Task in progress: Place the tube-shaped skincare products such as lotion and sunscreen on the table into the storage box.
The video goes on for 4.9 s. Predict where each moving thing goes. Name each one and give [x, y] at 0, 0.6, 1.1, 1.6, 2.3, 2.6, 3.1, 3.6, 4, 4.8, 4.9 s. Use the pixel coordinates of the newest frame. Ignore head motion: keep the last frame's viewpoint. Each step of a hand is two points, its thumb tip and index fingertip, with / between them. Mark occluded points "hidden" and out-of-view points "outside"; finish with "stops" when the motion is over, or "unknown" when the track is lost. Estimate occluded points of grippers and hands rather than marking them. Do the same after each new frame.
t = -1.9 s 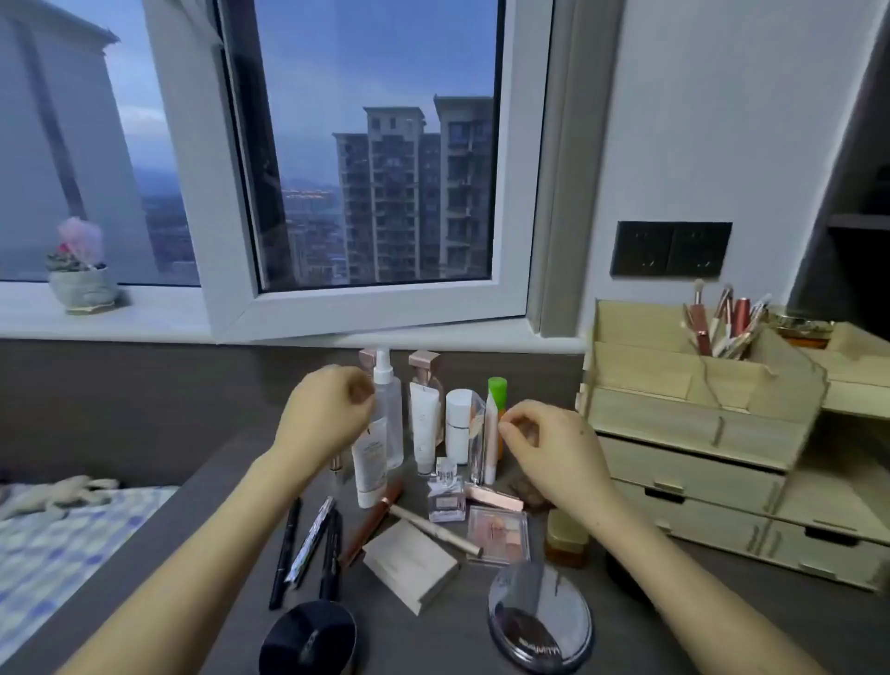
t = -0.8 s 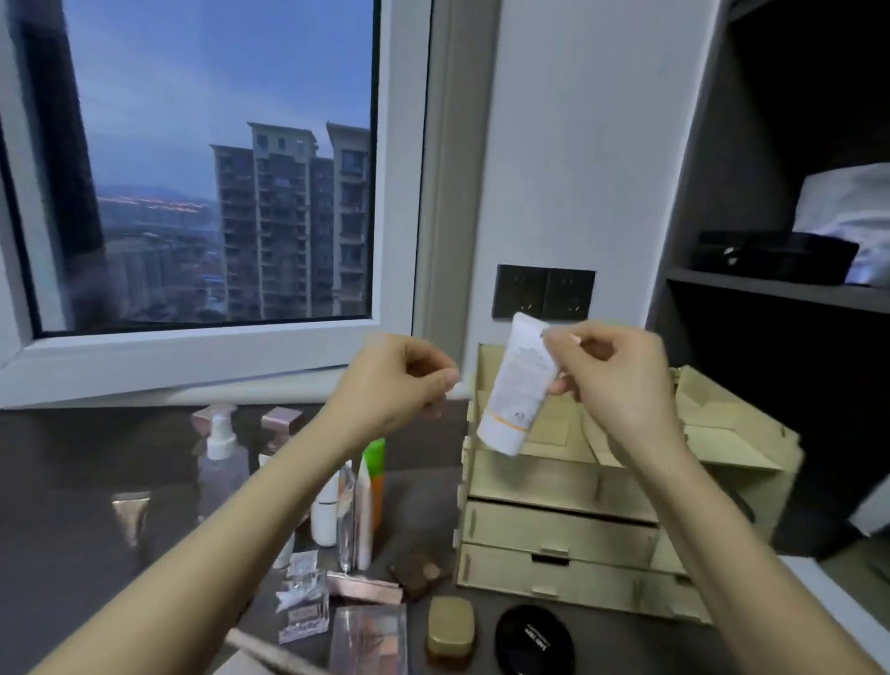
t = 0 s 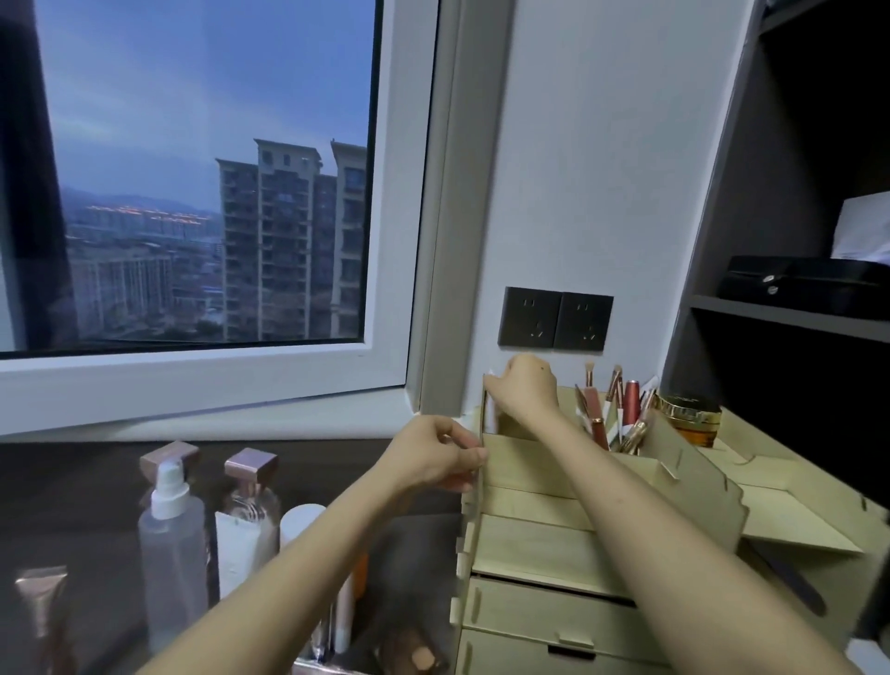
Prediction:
white tube with orange stripe: [516, 387] [493, 400] stops
pale pink tube: [343, 612] [343, 612] [343, 612] [336, 596] [545, 405] [536, 386] [510, 410] stops
slim white tube: [238, 554] [238, 554] [225, 611] [207, 607] [381, 433] [434, 400] [441, 398] [527, 364] [573, 357] [532, 401] [532, 401]
left hand: [489, 454]/[478, 451] [327, 450]/[331, 452] [242, 528]/[274, 515] [233, 531]/[220, 540] [363, 343]/[355, 344] [413, 333]/[407, 334] [426, 336]/[420, 336] [533, 291]/[538, 288] [524, 362]/[521, 351] [527, 395]/[520, 348] [527, 395]/[520, 348]
right hand: [490, 373]/[508, 387] [344, 499]/[363, 510] [346, 509]/[361, 529] [344, 516]/[364, 547] [618, 343]/[610, 374] [573, 332]/[568, 355] [520, 372]/[522, 396] [523, 335]/[522, 341] [574, 336]/[585, 342] [535, 399]/[533, 403] [535, 401]/[531, 410]

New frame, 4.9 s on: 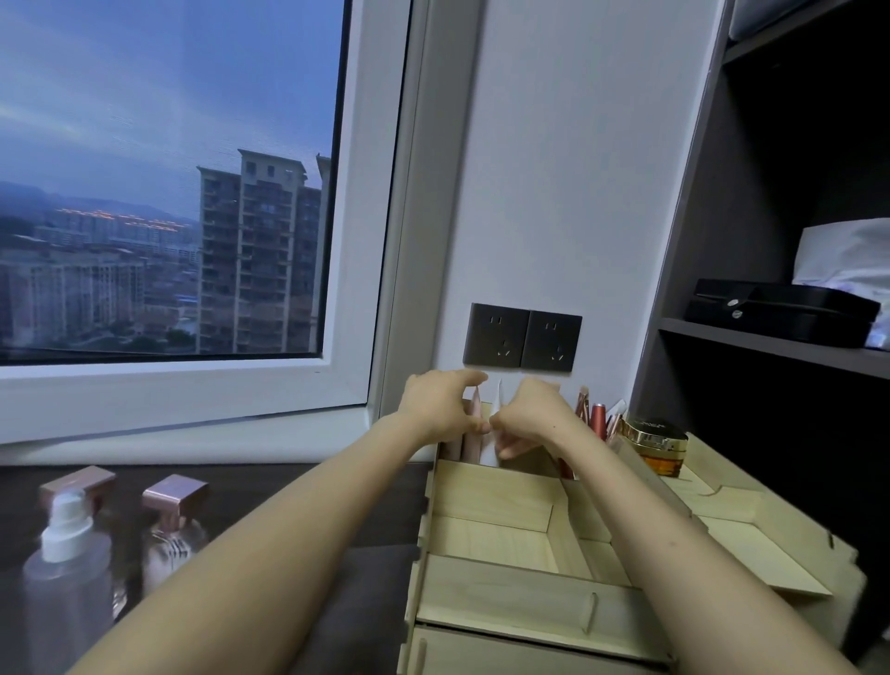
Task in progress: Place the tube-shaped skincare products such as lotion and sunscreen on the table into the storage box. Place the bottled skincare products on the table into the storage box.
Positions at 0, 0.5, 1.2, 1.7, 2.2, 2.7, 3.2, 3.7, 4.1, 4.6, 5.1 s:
silver and orange tube: [242, 643] [242, 643] [246, 649] [455, 451] [521, 426] [515, 431] [519, 424] [523, 416] stops
orange bottle with green cap: [275, 601] [275, 601] [275, 601] [275, 601] [275, 601] [275, 601] [275, 601] [290, 584] [306, 574] [603, 456] [531, 416]
white cylindrical bottle: [230, 603] [230, 603] [230, 603] [230, 603] [230, 603] [230, 603] [230, 603] [230, 603] [234, 612] [267, 599] [344, 462]
left hand: [489, 417]/[484, 367] [405, 428]/[412, 380] [199, 627]/[211, 609] [412, 494]/[430, 462] [450, 449]/[476, 439] [446, 454]/[472, 445] [301, 491]/[334, 485] [140, 584]/[185, 568] [241, 579]/[254, 540] [288, 602]/[291, 529] [372, 463]/[353, 393]
right hand: [498, 424]/[494, 433] [442, 444]/[448, 460] [260, 555]/[274, 585] [502, 358]/[500, 397] [551, 365]/[541, 381] [521, 382]/[526, 400] [391, 464]/[398, 496] [299, 587]/[313, 528] [291, 569]/[317, 559] [573, 446]/[604, 446] [519, 409]/[533, 406]

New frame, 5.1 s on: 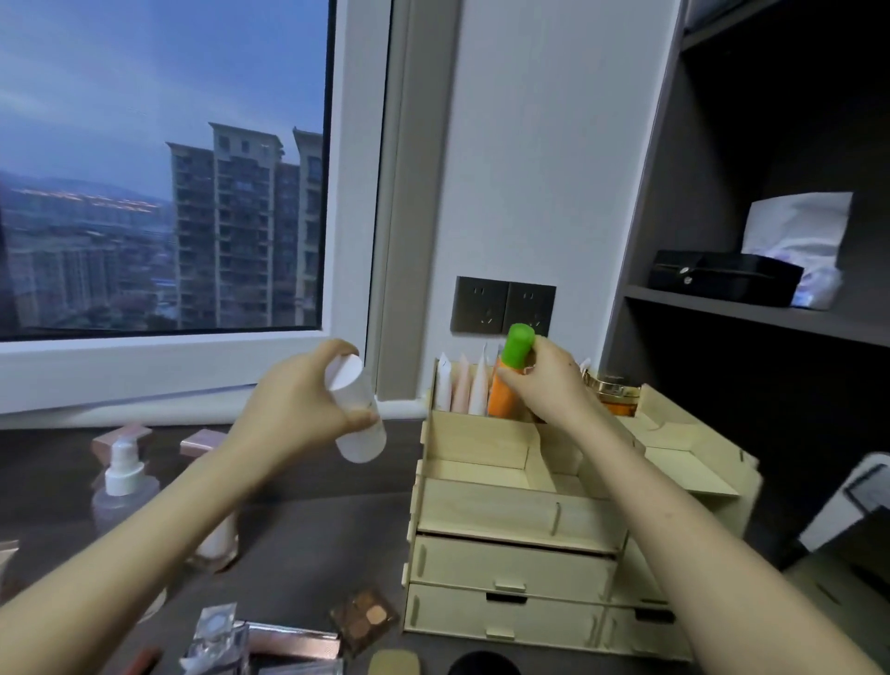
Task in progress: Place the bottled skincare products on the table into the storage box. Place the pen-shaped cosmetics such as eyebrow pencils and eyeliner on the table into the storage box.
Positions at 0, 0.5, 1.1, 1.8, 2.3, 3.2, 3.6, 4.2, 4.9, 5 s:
orange bottle with green cap: [509, 370] [495, 382] [519, 387] stops
white cylindrical bottle: [355, 408] [393, 397] [475, 348] [496, 374] [502, 389] [491, 395] stops
beige makeup pen: outside outside outside outside outside outside outside outside [452, 595] [457, 587]
rose-gold rectangular cosmetic stick: [293, 642] [293, 642] [293, 642] [293, 642] [293, 642] [293, 642] [293, 642] [302, 644] [312, 646] [317, 641]
left hand: [378, 407]/[358, 352] [417, 396]/[400, 337] [498, 346]/[467, 296] [519, 378]/[500, 325] [518, 391]/[498, 366] [366, 383]/[384, 376] [208, 574]/[232, 560] [126, 645]/[158, 619] [301, 626]/[322, 594] [295, 636]/[325, 597]
right hand: [499, 365]/[511, 363] [484, 376]/[508, 376] [503, 374]/[529, 361] [518, 371]/[522, 345] [519, 369]/[519, 346] [511, 390]/[498, 374] [277, 667]/[279, 629] outside [458, 528]/[469, 564] [465, 522]/[474, 558]

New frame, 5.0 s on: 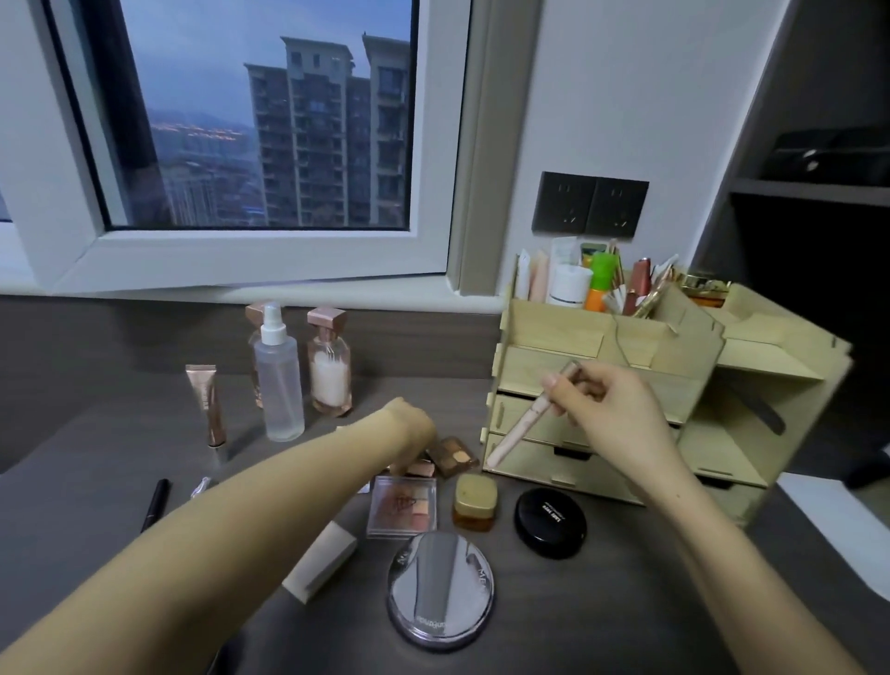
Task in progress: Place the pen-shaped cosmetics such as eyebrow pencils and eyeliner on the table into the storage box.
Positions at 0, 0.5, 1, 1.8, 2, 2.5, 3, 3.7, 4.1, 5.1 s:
beige makeup pen: [533, 415] [568, 405] [704, 265] [649, 284] hidden hidden hidden hidden hidden hidden
rose-gold rectangular cosmetic stick: [414, 468] [404, 430] [477, 259] [594, 260] [609, 256] [638, 286] [623, 299] [629, 279] stops
thin silver pencil: hidden [402, 465] [402, 465] [402, 465] [402, 465] [402, 465] [402, 465] [394, 472] [384, 444] [694, 258]
reddish-brown makeup pencil: [268, 504] [268, 504] [268, 504] [268, 504] [268, 504] [268, 504] [268, 504] [268, 504] [274, 502] [475, 290]
left hand: [399, 462]/[419, 442] [421, 414]/[396, 423] [474, 245]/[478, 253] [599, 247]/[593, 254] [615, 245]/[615, 257] [573, 235]/[575, 244] [516, 251]/[525, 254] [307, 401]/[301, 418] [306, 462]/[272, 474] [483, 257]/[482, 260]
right hand: [541, 372]/[547, 402] [588, 359]/[581, 385] [757, 241]/[730, 252] [644, 224]/[638, 247] [605, 262]/[597, 247] [644, 255]/[645, 239] [613, 274]/[629, 283] [400, 449]/[409, 442] [412, 442]/[412, 434] [680, 277]/[671, 261]

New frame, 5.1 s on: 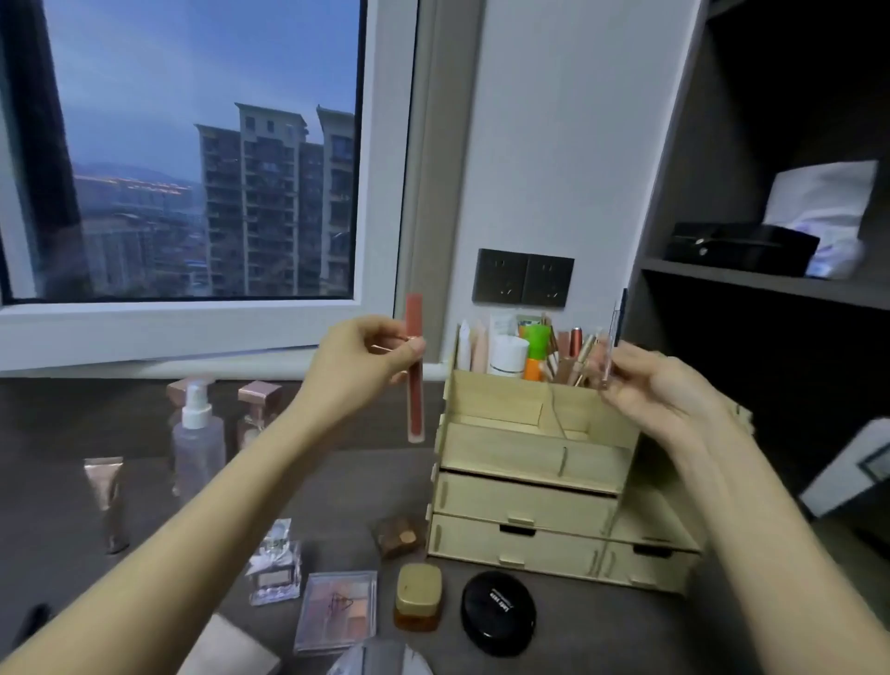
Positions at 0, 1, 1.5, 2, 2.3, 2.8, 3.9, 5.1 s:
reddish-brown makeup pencil: [414, 369] [501, 345] [524, 340] [587, 341] [574, 356] hidden hidden hidden
thick black makeup pen: hidden hidden hidden hidden hidden hidden outside [606, 357]
shiny silver makeup pen: hidden hidden hidden hidden hidden hidden [28, 671] [448, 400]
slim black eyeliner: [31, 625] hidden hidden hidden hidden hidden outside [427, 419]
left hand: [420, 338]/[420, 340] [508, 327]/[502, 324] [534, 329]/[523, 319] [477, 330]/[481, 306] [445, 348]/[454, 328] [382, 408]/[392, 405] outside [454, 411]/[454, 408]
right hand: [604, 354]/[594, 339] [554, 364]/[573, 338] [513, 304]/[512, 315] [577, 324]/[588, 318] [563, 337]/[583, 340] [449, 404]/[447, 414] outside/[104, 657] [605, 341]/[609, 339]

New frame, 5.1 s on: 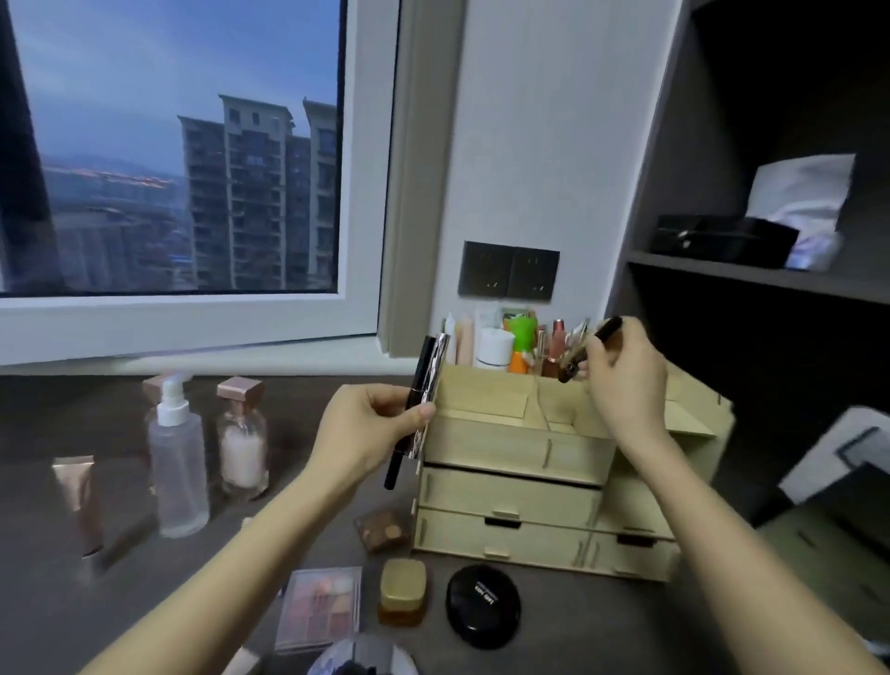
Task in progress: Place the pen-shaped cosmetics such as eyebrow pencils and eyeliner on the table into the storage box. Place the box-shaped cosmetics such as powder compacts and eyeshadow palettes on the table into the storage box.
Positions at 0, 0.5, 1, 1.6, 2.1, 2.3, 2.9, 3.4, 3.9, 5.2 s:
thick black makeup pen: [590, 349] [557, 343] [557, 351] stops
shiny silver makeup pen: [430, 394] [451, 367] [502, 346] [568, 348] stops
slim black eyeliner: [409, 413] [433, 387] [486, 363] [513, 325] [551, 328] [591, 319] [580, 354] stops
small amber jar with gold lid: [402, 592] [402, 592] [402, 592] [402, 592] [402, 592] [402, 592] [402, 592] [402, 592] [406, 587] [654, 351]
left hand: [437, 405]/[437, 402] [456, 374]/[458, 370] [509, 354]/[505, 361] [528, 322]/[533, 320] [569, 323]/[565, 330] [546, 340]/[554, 337] [526, 359]/[550, 353] [452, 378]/[471, 380] [278, 508]/[293, 502] [512, 371]/[526, 375]
right hand: [589, 333]/[593, 331] [565, 331]/[561, 333] [504, 293]/[509, 331] [563, 326]/[572, 324] [553, 283]/[548, 280] [595, 274]/[595, 263] [573, 323]/[582, 319] [498, 394]/[492, 397] [388, 604]/[384, 540] [649, 361]/[644, 329]

